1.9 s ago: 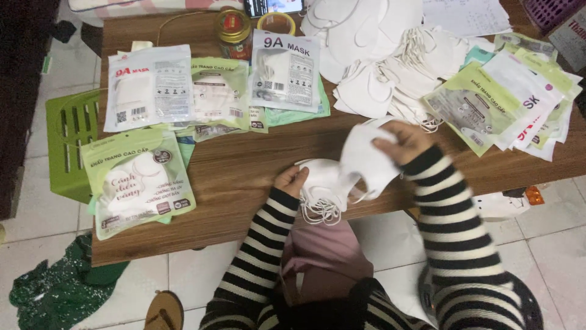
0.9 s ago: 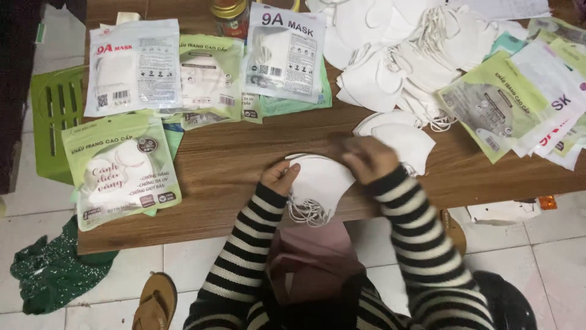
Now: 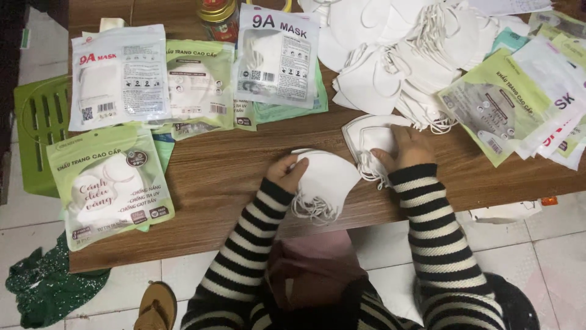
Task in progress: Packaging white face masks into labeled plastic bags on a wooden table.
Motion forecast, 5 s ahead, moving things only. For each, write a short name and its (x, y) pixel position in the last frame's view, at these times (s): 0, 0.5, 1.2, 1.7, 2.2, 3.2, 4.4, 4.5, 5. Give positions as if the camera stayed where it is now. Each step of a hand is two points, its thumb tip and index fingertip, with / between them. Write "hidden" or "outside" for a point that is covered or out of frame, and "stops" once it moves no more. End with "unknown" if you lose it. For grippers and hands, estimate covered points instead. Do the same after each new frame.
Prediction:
stack of white face masks: (325, 181) (330, 174) (317, 175) (308, 176) (309, 174) (317, 177) (311, 176) stops
white face mask: (380, 145) (382, 145) (389, 151) (316, 185) (310, 183) hidden hidden hidden hidden
white face mask: hidden hidden hidden (381, 152) (381, 152) (381, 149) (315, 184) stops
left hand: (305, 160)/(306, 160) (310, 155)/(311, 150) (286, 161)/(292, 157) (288, 161)/(294, 157) (295, 166)/(299, 162) (286, 161)/(292, 157) (287, 161)/(295, 157) (287, 161)/(296, 158) (297, 167)/(298, 161)
right hand: (373, 153)/(391, 130) (375, 154)/(396, 134) (403, 142)/(410, 136) (320, 170)/(325, 162) (313, 167)/(318, 157) (372, 162)/(400, 130) (317, 161)/(320, 156) (317, 161)/(319, 157) (326, 157)/(330, 149)

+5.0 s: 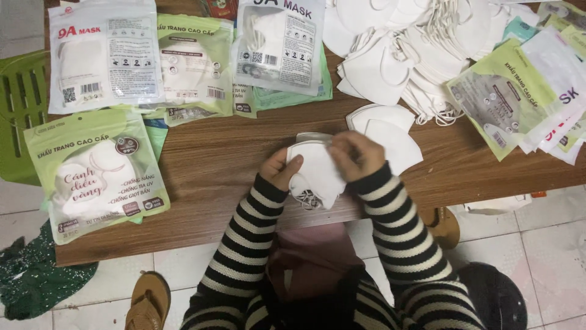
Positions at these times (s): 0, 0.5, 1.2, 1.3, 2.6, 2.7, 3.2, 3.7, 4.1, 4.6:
white face mask: (396, 145) (383, 147) (381, 149) (351, 165) hidden hidden hidden hidden hidden hidden
white face mask: hidden hidden hidden (379, 122) (370, 131) (370, 131) (370, 132) (374, 140) (322, 170) hidden
left hand: (300, 156)/(301, 149) (290, 154)/(294, 149) (297, 152)/(299, 149) (297, 151)/(300, 150) (289, 150)/(295, 148) (289, 150)/(294, 148) (292, 151)/(297, 150) (298, 151)/(301, 151) (292, 147)/(300, 147) (293, 148)/(298, 146)
right hand: (332, 146)/(335, 138) (384, 155)/(405, 130) (406, 137)/(416, 132) (372, 147)/(380, 140) (368, 134)/(379, 99) (367, 135)/(379, 100) (372, 136)/(386, 117) (388, 125)/(392, 113) (328, 150)/(329, 144) (353, 128)/(357, 119)

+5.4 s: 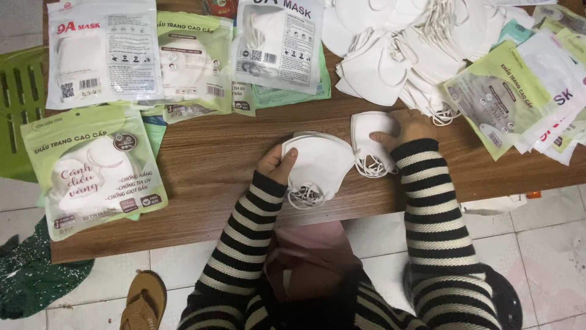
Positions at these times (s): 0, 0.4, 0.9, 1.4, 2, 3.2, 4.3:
white face mask: (374, 138) (373, 138) (372, 138) (375, 146) (315, 171) hidden hidden
left hand: (294, 148)/(298, 146) (295, 147)/(299, 147) (296, 147)/(299, 147) (297, 147)/(300, 146) (287, 146)/(298, 145) (303, 157)/(303, 148) (301, 156)/(303, 148)
right hand: (373, 135)/(391, 117) (372, 136)/(390, 120) (375, 137)/(386, 132) (379, 141)/(389, 126) (316, 158)/(325, 158) (375, 140)/(394, 121) (376, 139)/(394, 121)

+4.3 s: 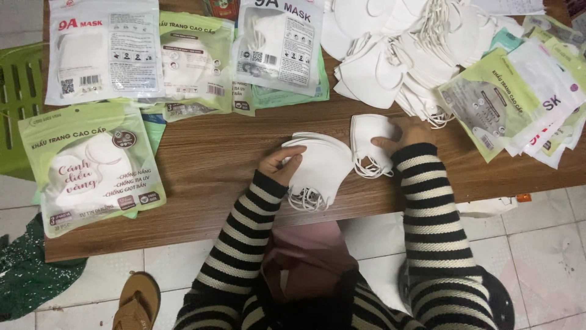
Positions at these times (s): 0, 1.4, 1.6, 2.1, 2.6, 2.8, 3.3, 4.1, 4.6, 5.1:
stack of white face masks: (320, 168) (319, 168) (308, 167) (321, 172) (323, 172) (323, 171) (324, 171) (318, 170) stops
white face mask: (373, 140) (381, 134) (349, 164) hidden hidden hidden hidden hidden hidden hidden
white face mask: hidden hidden (378, 128) (378, 128) (376, 139) (378, 138) (379, 140) (372, 152) (324, 170) (321, 170)
left hand: (300, 157)/(303, 149) (302, 155)/(305, 147) (297, 150)/(305, 146) (300, 154)/(302, 159) (303, 154)/(306, 153) (302, 154)/(305, 152) (302, 154)/(305, 151) (300, 152)/(304, 152) (290, 147)/(302, 158) (303, 151)/(306, 157)
right hand: (374, 141)/(390, 124) (396, 122)/(400, 118) (362, 145)/(362, 143) (356, 138)/(364, 128) (374, 145)/(392, 119) (374, 143)/(394, 124) (378, 144)/(395, 126) (372, 150)/(382, 133) (318, 169)/(328, 155) (315, 165)/(327, 153)

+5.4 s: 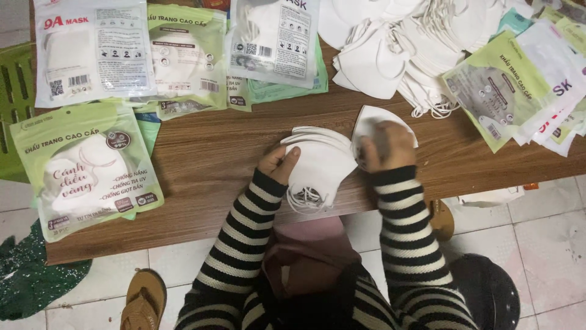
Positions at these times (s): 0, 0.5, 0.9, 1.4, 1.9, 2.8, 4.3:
white face mask: (383, 128) (380, 134) (388, 130) (318, 171) hidden hidden hidden
white face mask: hidden hidden hidden (382, 132) (379, 134) (383, 127) (313, 169)
right hand: (358, 142)/(373, 126) (381, 143)/(403, 121) (409, 128)/(418, 126) (333, 157)/(335, 148) (387, 138)/(406, 120) (405, 128)/(409, 128) (331, 155)/(335, 157)

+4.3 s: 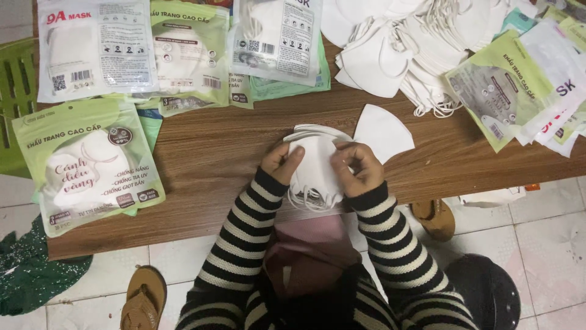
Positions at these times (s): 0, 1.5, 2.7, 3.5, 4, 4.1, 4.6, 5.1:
stack of white face masks: (315, 167) (319, 168) (289, 150) (314, 162) (314, 163) (313, 163) (308, 166) (315, 170)
white face mask: (383, 133) (327, 163) hidden hidden hidden hidden hidden hidden
white face mask: hidden hidden hidden (374, 125) (372, 126) (374, 124) (315, 176) hidden
left hand: (300, 148)/(300, 160) (287, 140)/(298, 146) (256, 134)/(262, 134) (290, 151)/(292, 133) (294, 153)/(299, 143) (294, 153)/(299, 143) (292, 150)/(299, 143) (295, 152)/(298, 147)
right hand: (333, 156)/(337, 158) (343, 151)/(353, 125) (337, 164)/(335, 144) (373, 129)/(395, 99) (375, 127)/(390, 109) (380, 123)/(391, 114) (316, 161)/(323, 150) (369, 122)/(384, 100)

